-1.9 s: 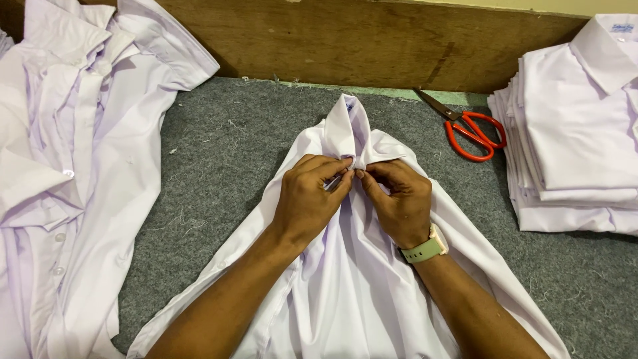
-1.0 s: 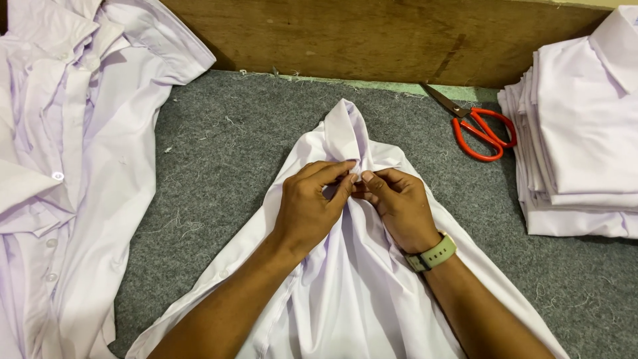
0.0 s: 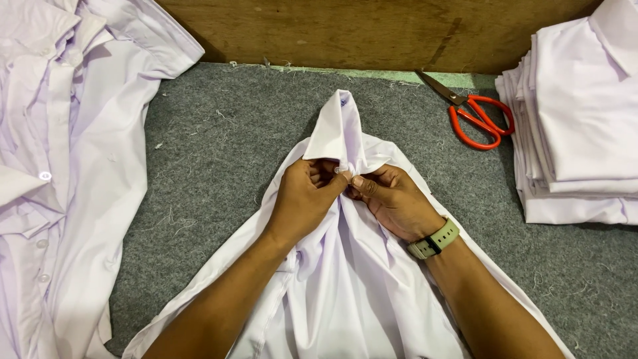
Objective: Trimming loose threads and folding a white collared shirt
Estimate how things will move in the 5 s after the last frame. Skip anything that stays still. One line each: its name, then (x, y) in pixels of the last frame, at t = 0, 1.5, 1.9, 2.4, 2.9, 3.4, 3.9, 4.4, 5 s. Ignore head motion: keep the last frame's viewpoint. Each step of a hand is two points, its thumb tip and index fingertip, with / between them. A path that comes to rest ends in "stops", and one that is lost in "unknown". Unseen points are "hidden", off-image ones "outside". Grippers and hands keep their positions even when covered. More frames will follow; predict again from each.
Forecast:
left hand: (350, 173)/(345, 173) (344, 179)/(342, 179) (346, 173)/(337, 165) (346, 174)/(344, 171) (338, 175)/(338, 177) (334, 181)/(344, 180) (339, 170)/(347, 166) (350, 169)/(351, 167) (346, 167)/(351, 171)
right hand: (352, 181)/(347, 173) (353, 176)/(348, 169) (373, 164)/(371, 159) (356, 176)/(356, 166) (352, 181)/(350, 173) (359, 188)/(352, 179) (352, 177)/(353, 174) (353, 174)/(359, 172) (349, 178)/(352, 167)

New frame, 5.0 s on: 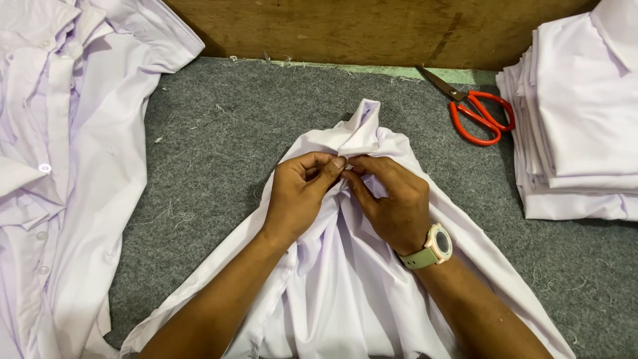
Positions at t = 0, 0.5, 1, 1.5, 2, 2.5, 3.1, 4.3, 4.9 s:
white collared shirt: (348, 249) (347, 250) (349, 249) (347, 248) (345, 248) (346, 257) (351, 267) (348, 283) (344, 278)
left hand: (344, 160)/(349, 165) (338, 161)/(347, 170) (347, 165)/(351, 177) (348, 161)/(353, 170) (342, 178)/(334, 161) (326, 155)/(334, 149) (337, 162)/(374, 148) (349, 221)/(327, 208) (306, 183)/(325, 165)
right hand: (347, 171)/(350, 160) (345, 170)/(348, 169) (347, 173)/(347, 163) (357, 173)/(355, 160) (377, 166)/(378, 159) (387, 155)/(365, 134) (385, 172)/(372, 157) (381, 156)/(388, 151) (379, 172)/(394, 165)

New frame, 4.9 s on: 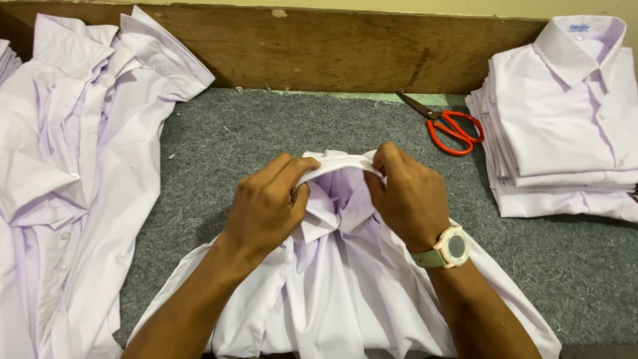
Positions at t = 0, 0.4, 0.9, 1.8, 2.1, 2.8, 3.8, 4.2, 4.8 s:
white collared shirt: (339, 267) (338, 266) (334, 262) (335, 260) (334, 257) stops
left hand: (304, 182)/(320, 165) (298, 181)/(316, 174) (293, 180)/(302, 164) (305, 180)/(303, 162) (321, 198)/(313, 158) (332, 212)/(308, 142) (300, 190)/(300, 182) (298, 196)/(288, 182) (293, 186)/(279, 182)
right hand: (367, 175)/(379, 167) (358, 178)/(357, 157) (374, 173)/(361, 148) (331, 195)/(331, 192) (339, 186)/(339, 188) (345, 178)/(345, 186) (365, 197)/(342, 191) (354, 196)/(356, 179) (361, 200)/(390, 187)

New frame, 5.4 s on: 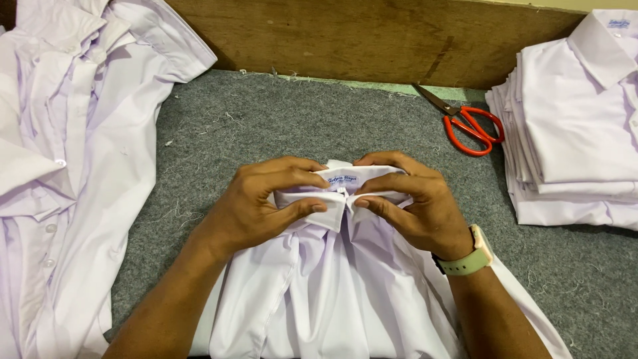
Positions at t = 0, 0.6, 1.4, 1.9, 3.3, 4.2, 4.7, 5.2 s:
left hand: (323, 201)/(327, 185) (333, 211)/(325, 208) (335, 216)/(328, 210) (319, 195)/(292, 194) (322, 191)/(325, 148) (316, 192)/(318, 160) (314, 183)/(317, 165) (297, 172)/(301, 172)
right hand: (358, 201)/(357, 196) (350, 213)/(352, 207) (349, 210)/(351, 204) (374, 192)/(381, 190) (383, 167)/(377, 141) (333, 213)/(345, 166) (332, 205)/(336, 188) (337, 198)/(340, 198)

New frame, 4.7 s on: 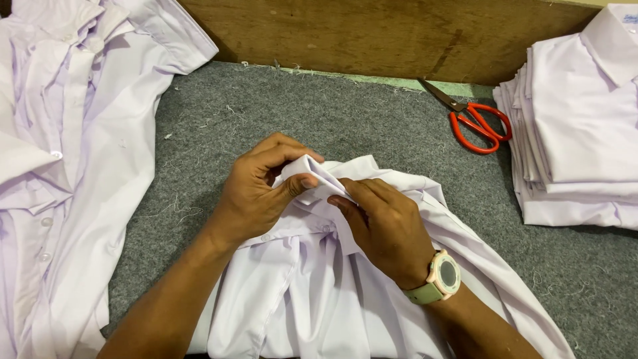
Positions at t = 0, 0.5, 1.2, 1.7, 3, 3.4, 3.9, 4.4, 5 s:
left hand: (316, 179)/(319, 160) (299, 167)/(303, 168) (339, 204)/(335, 196) (297, 160)/(303, 198) (294, 197)/(301, 185) (297, 203)/(288, 196) (300, 211)/(288, 198) (294, 185)/(305, 170) (330, 209)/(332, 210)
right hand: (334, 201)/(338, 184) (339, 194)/(342, 194) (330, 206)/(343, 209) (339, 220)/(376, 230) (346, 222)/(390, 224) (339, 234)/(387, 231) (346, 236)/(391, 234) (352, 233)/(391, 236) (328, 231)/(357, 224)

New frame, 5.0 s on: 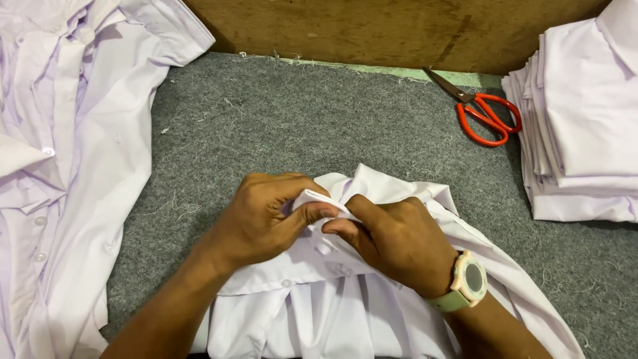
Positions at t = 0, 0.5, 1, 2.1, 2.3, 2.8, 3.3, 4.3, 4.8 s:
white collared shirt: (342, 275) (340, 276) (339, 269) (336, 264) (337, 262) (335, 265) (338, 263) outside hidden
left hand: (332, 208)/(334, 209) (308, 200)/(306, 194) (281, 162)/(283, 168) (250, 161)/(255, 154) (273, 171)/(275, 157) (283, 169)/(283, 165) (226, 108)/(260, 108) outside/(284, 337) unknown
right hand: (330, 230)/(361, 223) (329, 268)/(373, 235) (385, 189)/(373, 202) (366, 200)/(390, 224) (360, 200)/(354, 201) (368, 196)/(347, 196) (417, 151)/(398, 140) outside/(504, 350) unknown

